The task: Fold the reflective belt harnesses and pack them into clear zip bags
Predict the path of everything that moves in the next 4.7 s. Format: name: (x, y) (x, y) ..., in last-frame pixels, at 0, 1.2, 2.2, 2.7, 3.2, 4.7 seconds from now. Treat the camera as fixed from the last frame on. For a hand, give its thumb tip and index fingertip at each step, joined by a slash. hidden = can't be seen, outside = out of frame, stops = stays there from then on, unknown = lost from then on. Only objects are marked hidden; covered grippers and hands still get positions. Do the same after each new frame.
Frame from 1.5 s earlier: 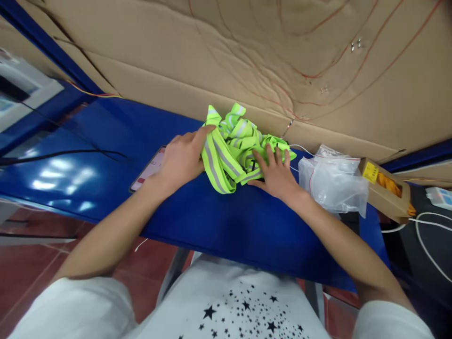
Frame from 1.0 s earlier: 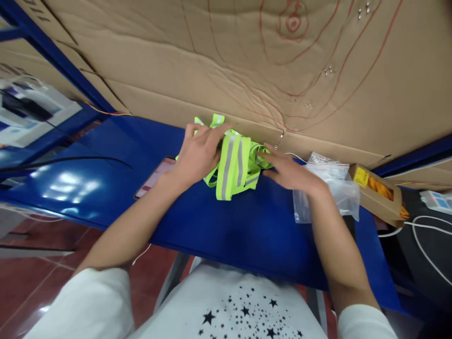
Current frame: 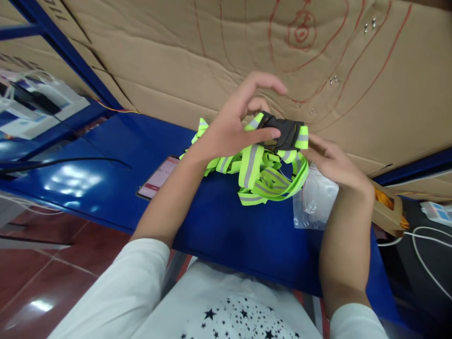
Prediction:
neon reflective belt harness: (274, 160) (265, 120) (261, 140) (262, 155) (264, 180) (274, 167)
left hand: (284, 131)/(281, 92) (193, 116)/(137, 67) (73, 57)/(136, 80) unknown

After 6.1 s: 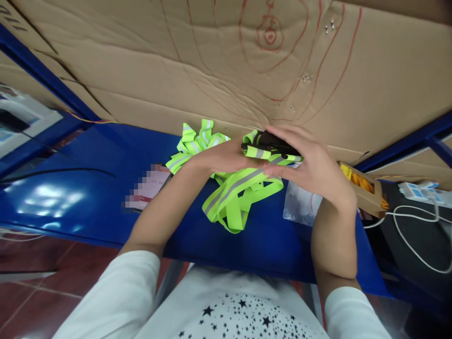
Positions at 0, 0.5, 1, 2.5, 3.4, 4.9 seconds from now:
neon reflective belt harness: (247, 184) (262, 180) (256, 186) (255, 177) (267, 162) (264, 177)
right hand: (262, 167)/(260, 134) (285, 123)/(291, 142) (271, 149)/(266, 138) (269, 134)/(266, 141) (284, 124)/(270, 138) (261, 161)/(258, 138)

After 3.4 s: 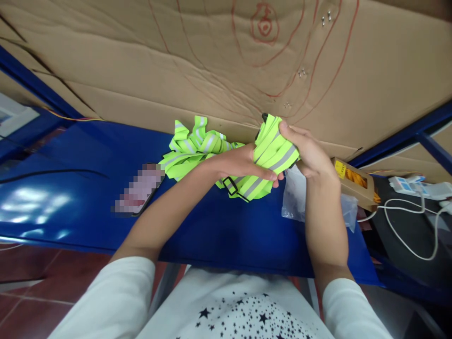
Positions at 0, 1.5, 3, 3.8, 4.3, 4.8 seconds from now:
neon reflective belt harness: (265, 160) (261, 175) (277, 156) (287, 148) (295, 147) (281, 125)
left hand: (283, 182)/(283, 174) (280, 178)/(282, 174) (280, 184)/(284, 182) (287, 188)/(275, 191) (269, 166)/(268, 167) (280, 125)/(279, 118)
right hand: (282, 120)/(267, 136) (258, 159)/(254, 136) (279, 122)/(271, 138) (289, 124)/(278, 139) (296, 116)/(277, 134) (299, 108)/(287, 114)

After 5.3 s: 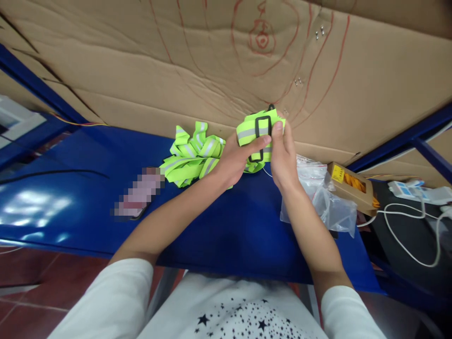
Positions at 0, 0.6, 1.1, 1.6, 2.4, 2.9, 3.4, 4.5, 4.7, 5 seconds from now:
neon reflective belt harness: (260, 136) (262, 139) (261, 205) (256, 209) (255, 210) (253, 211) (254, 197) (259, 187) (259, 175) (251, 186)
clear zip bag: (326, 207) (326, 207) (319, 196) (276, 175) (273, 185) (262, 187) (253, 158) (263, 168) (257, 171) (259, 190)
left hand: (276, 138)/(269, 128) (276, 137)/(268, 126) (268, 211)/(267, 189) (263, 219)/(255, 186) (263, 216)/(260, 201) (265, 217)/(253, 199) (261, 204)/(249, 181) (264, 202)/(261, 190) (265, 201)/(266, 199) (269, 227)/(270, 223)
right hand: (280, 122)/(271, 112) (372, 167)/(359, 158) (309, 203)/(309, 197) (274, 200)/(264, 193) (274, 200)/(264, 196) (265, 210)/(254, 199) (266, 206)/(270, 194) (262, 204)/(259, 200) (268, 205)/(264, 196) (282, 199)/(264, 187)

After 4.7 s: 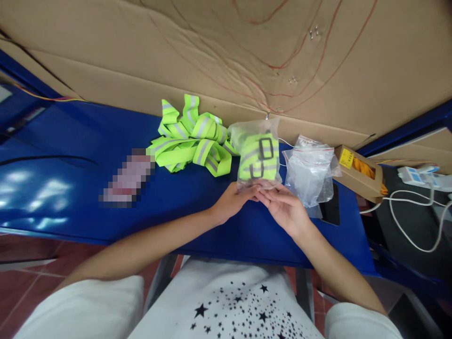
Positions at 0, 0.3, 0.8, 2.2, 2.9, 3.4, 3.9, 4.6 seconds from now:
neon reflective belt harness: (258, 158) (249, 171) (236, 222) (236, 216) (240, 222) (243, 229) (245, 234) (247, 238)
clear zip bag: (256, 153) (255, 177) (243, 213) (239, 207) (241, 214) (245, 221) (246, 228) (250, 232)
left hand: (264, 188)/(266, 185) (269, 215)/(269, 210) (264, 217)/(271, 191) (245, 185)/(248, 174) (250, 193)/(255, 181) (254, 201)/(259, 187) (258, 206)/(263, 193) (258, 201)/(261, 195)
right hand: (268, 192)/(263, 182) (284, 187)/(264, 172) (269, 220)/(259, 216) (270, 194)/(270, 196) (268, 198)/(271, 201) (265, 200)/(268, 202) (261, 203)/(264, 205) (258, 203)/(260, 205)

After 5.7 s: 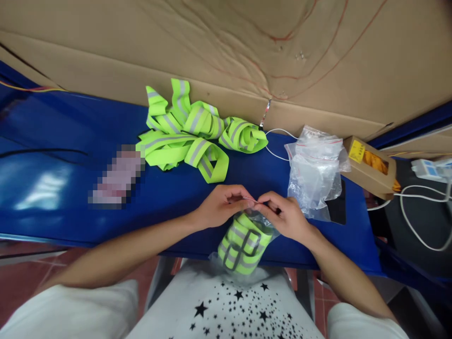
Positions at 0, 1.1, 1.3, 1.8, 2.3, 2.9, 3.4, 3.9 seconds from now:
neon reflective belt harness: (244, 244) (306, 157) (311, 153) stops
clear zip bag: (244, 242) (311, 162) (317, 156) stops
neon reflective belt harness: (184, 154) (199, 163) (244, 218) (252, 231) (244, 228) (247, 231) (256, 210) (269, 209)
left hand: (255, 201)/(253, 204) (178, 163)/(195, 142) (217, 201)/(233, 200) (251, 223)/(262, 230) (245, 202)/(256, 184) (250, 214)/(262, 182) (248, 209)/(246, 194) (270, 203)/(272, 178)
right hand: (258, 207)/(258, 205) (308, 150)/(303, 146) (272, 180)/(265, 163) (262, 194)/(257, 179) (255, 204)/(259, 177) (257, 202)/(249, 195) (272, 195)/(258, 184) (280, 200)/(267, 199)

